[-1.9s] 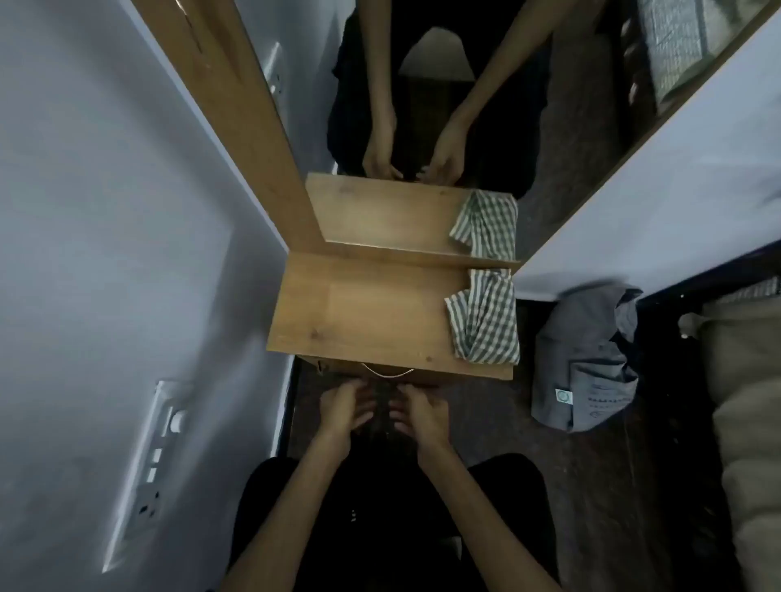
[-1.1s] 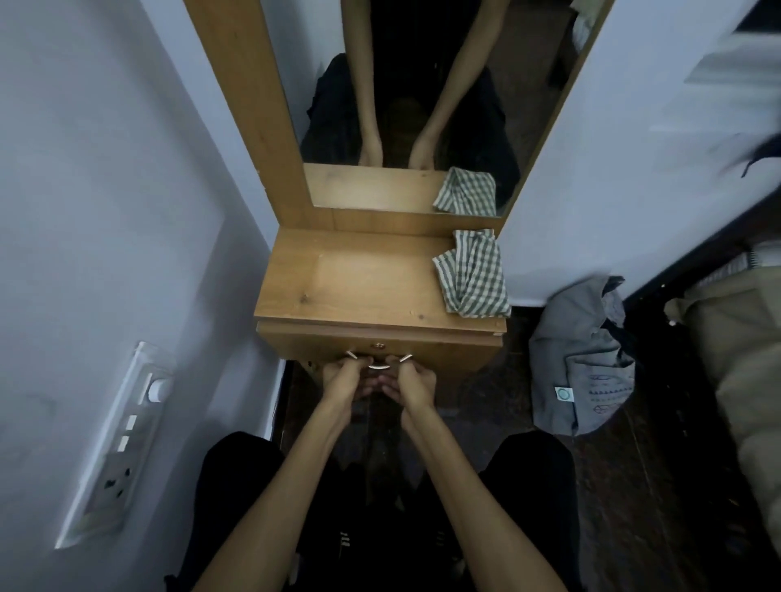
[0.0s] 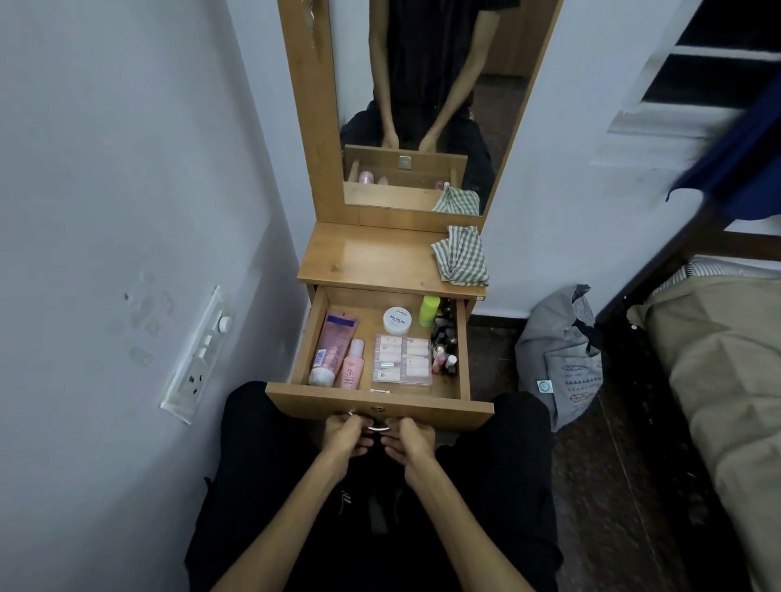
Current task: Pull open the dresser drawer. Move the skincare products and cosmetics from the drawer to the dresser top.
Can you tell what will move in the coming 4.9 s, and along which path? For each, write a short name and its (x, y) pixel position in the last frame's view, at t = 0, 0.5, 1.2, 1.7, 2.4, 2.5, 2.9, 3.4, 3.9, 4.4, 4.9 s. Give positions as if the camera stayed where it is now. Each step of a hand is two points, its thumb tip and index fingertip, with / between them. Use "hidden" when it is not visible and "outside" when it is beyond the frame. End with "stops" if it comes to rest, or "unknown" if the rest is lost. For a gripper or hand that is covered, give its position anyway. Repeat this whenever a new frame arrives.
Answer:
pink tube with blue stripe: (332, 349) (332, 349) (332, 349) (332, 349) (332, 330) (332, 330) (331, 324) (338, 320) (328, 213) (323, 181) (325, 197)
left hand: (366, 426)/(372, 424) (367, 433)/(374, 434) (361, 427)/(367, 439) (332, 353)/(328, 351) (319, 366)/(316, 357) (318, 364)/(315, 358) (322, 358)/(315, 351) (328, 344)/(322, 334) (329, 257)/(312, 234) (324, 214)/(313, 197) (320, 213)/(315, 204)
right hand: (395, 424)/(385, 422) (394, 433)/(386, 430) (380, 431)/(375, 445) (364, 356)/(358, 363) (326, 352)/(341, 352) (323, 349)/(341, 349) (313, 345)/(342, 343) (330, 339)/(336, 351) (321, 252)/(331, 239) (324, 211)/(330, 194) (322, 217)/(335, 207)

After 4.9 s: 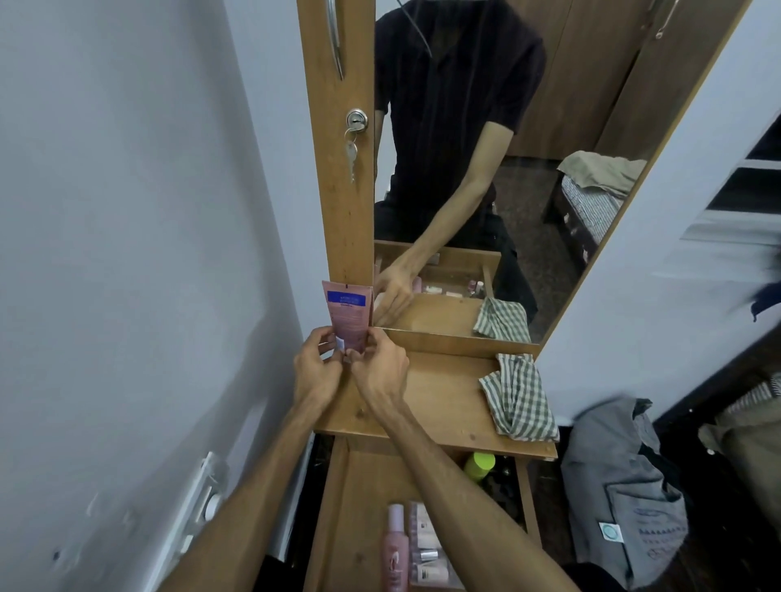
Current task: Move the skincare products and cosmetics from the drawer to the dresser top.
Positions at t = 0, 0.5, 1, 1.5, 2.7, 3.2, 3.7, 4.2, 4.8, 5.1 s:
small pink bottle with pale cap: (395, 552) (395, 552) (395, 552) (403, 570) (346, 367) (345, 345) stops
left hand: (343, 342)/(337, 330) (339, 355)/(330, 346) (378, 494)/(380, 494) outside (353, 387)/(341, 389) (349, 363)/(337, 366) (346, 359)/(335, 366) (370, 438)/(368, 443) (442, 558)/(423, 553) (437, 557)/(423, 557)
right hand: (346, 349)/(361, 334) (357, 356)/(366, 342) (399, 472)/(392, 471) (401, 518)/(411, 506) (341, 361)/(348, 341) (338, 342)/(347, 328) (342, 345)/(353, 328) (405, 426)/(400, 419) (470, 550)/(470, 524) (462, 571)/(458, 541)

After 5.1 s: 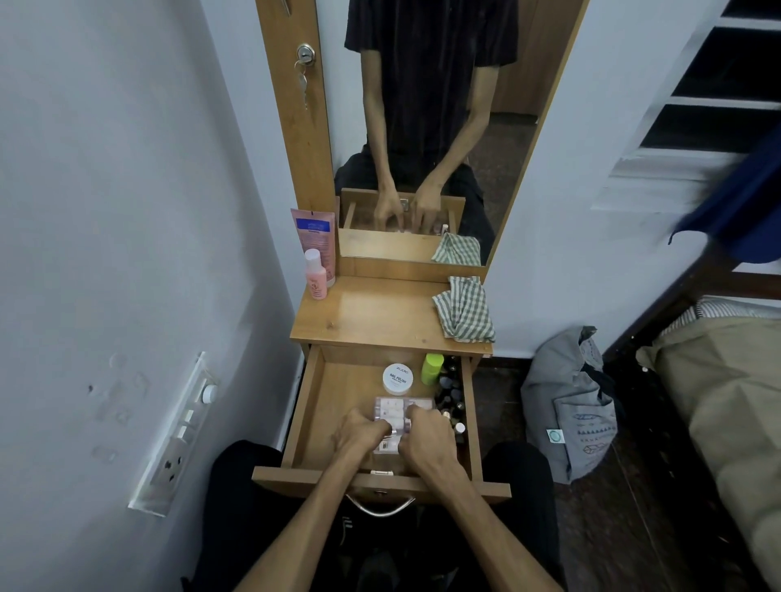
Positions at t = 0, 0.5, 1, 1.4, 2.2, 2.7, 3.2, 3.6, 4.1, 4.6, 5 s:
clear plastic cosmetics box: (400, 422) (401, 418) (359, 392) (365, 320) (362, 287) stops
round white jar: (398, 378) (398, 378) (398, 378) (398, 378) (398, 378) (398, 378) (398, 378) (400, 375) (400, 374) (377, 380) (320, 356)
lime green bottle: (431, 367) (431, 367) (431, 367) (431, 367) (431, 367) (431, 367) (432, 365) (433, 364) (432, 365) (412, 378) (362, 346)
left hand: (391, 427)/(382, 431) (384, 424)/(381, 414) (329, 396)/(328, 381) (344, 330)/(342, 308) (341, 308)/(335, 291) (341, 311)/(334, 291) (372, 387)/(377, 382) (407, 387)/(395, 373) (411, 379)/(389, 363) (396, 388)/(375, 373) (341, 363)/(317, 344)
right hand: (410, 435)/(410, 418) (407, 430)/(410, 412) (387, 403)/(394, 389) (390, 337)/(401, 325) (372, 308)/(376, 299) (369, 309)/(378, 306) (427, 354)/(424, 354) (432, 360)/(445, 358) (429, 362)/(443, 360) (406, 376)/(418, 375) (355, 343)/(370, 339)

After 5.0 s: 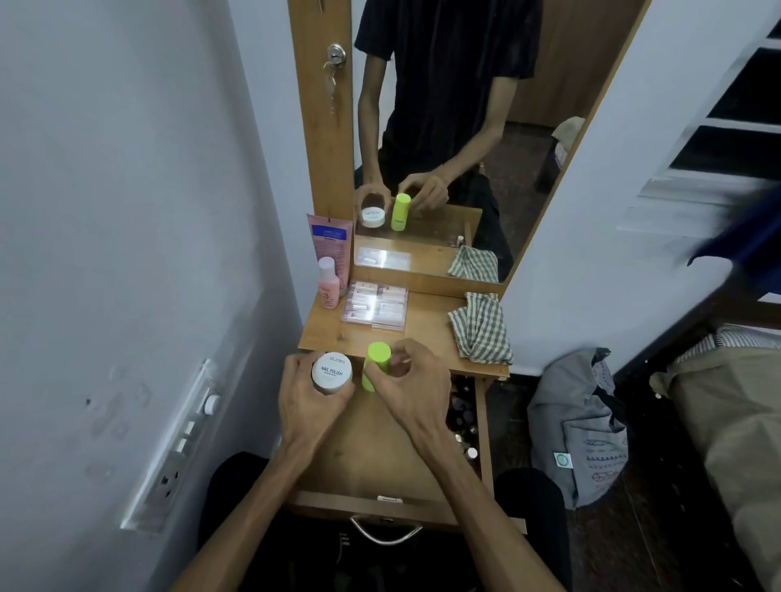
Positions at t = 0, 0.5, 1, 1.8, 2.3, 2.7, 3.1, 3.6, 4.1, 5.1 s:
round white jar: (332, 372) (319, 348) (320, 335) stops
lime green bottle: (376, 364) (328, 301) stops
pink nail polish with silver cap: hidden hidden hidden hidden (460, 450) (460, 451) (459, 453) (459, 447) (436, 428) (350, 314)
dark nail polish with white cap: (471, 455) (471, 455) (471, 455) (471, 455) (471, 455) (473, 457) (472, 456) (475, 452) (466, 421) (364, 322)
left hand: (354, 382)/(329, 360) (337, 359)/(319, 338) (335, 344)/(315, 328) (395, 414)/(399, 411) (462, 450)/(452, 441) (466, 450)/(464, 446) (463, 455)/(461, 451) (459, 448)/(457, 444) (438, 416)/(435, 410) (352, 306)/(352, 300)
right hand: (370, 363)/(386, 359) (320, 299)/(331, 292) (321, 294)/(334, 290) (421, 372)/(418, 371) (483, 438)/(480, 432) (468, 456)/(475, 451) (463, 451)/(472, 449) (475, 450)/(477, 449) (470, 418)/(472, 419) (368, 309)/(368, 300)

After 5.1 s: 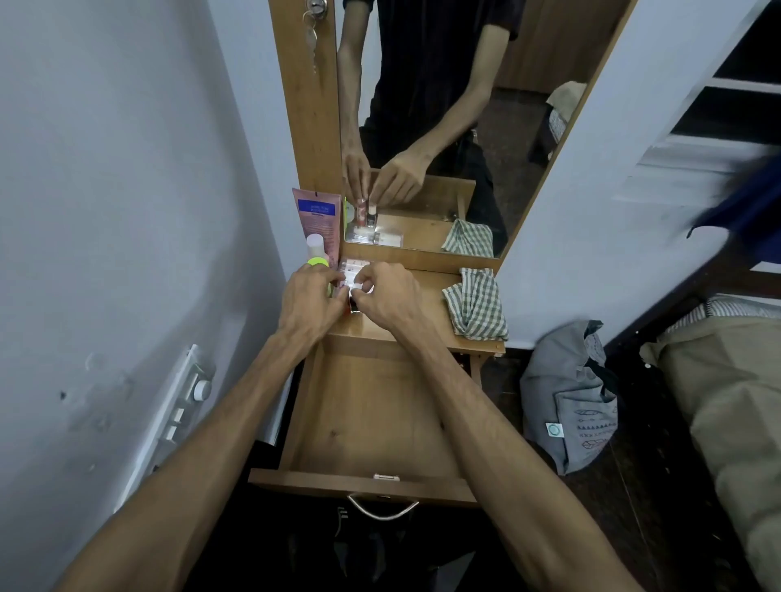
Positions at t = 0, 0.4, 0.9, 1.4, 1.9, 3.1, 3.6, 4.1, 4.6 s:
nail polish with gold cap: (453, 420) (453, 420) (453, 420) (453, 420) (453, 420) (410, 401) (344, 314) (336, 305) (340, 303)
brown nail polish with black cap: (470, 443) (470, 443) (470, 443) (470, 443) (470, 443) (428, 420) (363, 311) (350, 305) (351, 305)
left hand: (342, 285)/(342, 278) (342, 284)/(340, 273) (340, 287)/(337, 278) (387, 342)/(390, 339) (451, 420)/(451, 402) (416, 408)/(407, 401) (351, 320)/(341, 313) (342, 310)/(335, 299) (344, 308)/(336, 293)
right hand: (358, 287)/(359, 278) (355, 290)/(354, 281) (362, 293)/(366, 279) (419, 364)/(414, 362) (466, 434)/(468, 428) (431, 419)/(437, 417) (362, 314)/(363, 304) (353, 310)/(349, 304) (353, 311)/(352, 294)

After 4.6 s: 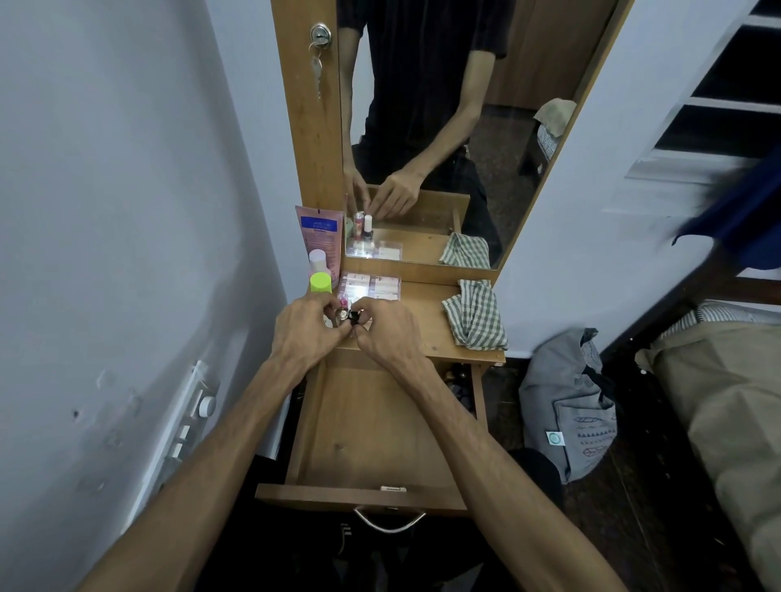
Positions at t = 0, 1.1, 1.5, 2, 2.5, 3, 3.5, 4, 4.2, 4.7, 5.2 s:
blue-grey nail polish with black cap: hidden (458, 420) (459, 416) (456, 418) (408, 412) (379, 337) (363, 334) (361, 335) (362, 335) (365, 329) (365, 329)
green nail polish with black cap: hidden (471, 426) (473, 424) (471, 428) (432, 432) (393, 340) (375, 323) (369, 319) stops
left hand: (348, 321)/(339, 307) (458, 431)/(453, 414) (466, 421)/(461, 402) (461, 420)/(456, 410) (412, 415)/(405, 408) (379, 331)/(373, 326) (364, 325)/(356, 319) (362, 327)/(354, 317) (364, 328)/(355, 318) (392, 358)/(392, 356) (453, 405)/(450, 393)
right hand: (357, 324)/(354, 307) (476, 426)/(473, 414) (473, 426)/(472, 409) (474, 427)/(473, 419) (439, 421)/(444, 421) (396, 327)/(396, 322) (382, 310)/(376, 302) (373, 304)/(368, 293) (375, 308)/(370, 291) (420, 345)/(417, 340) (474, 403)/(471, 392)

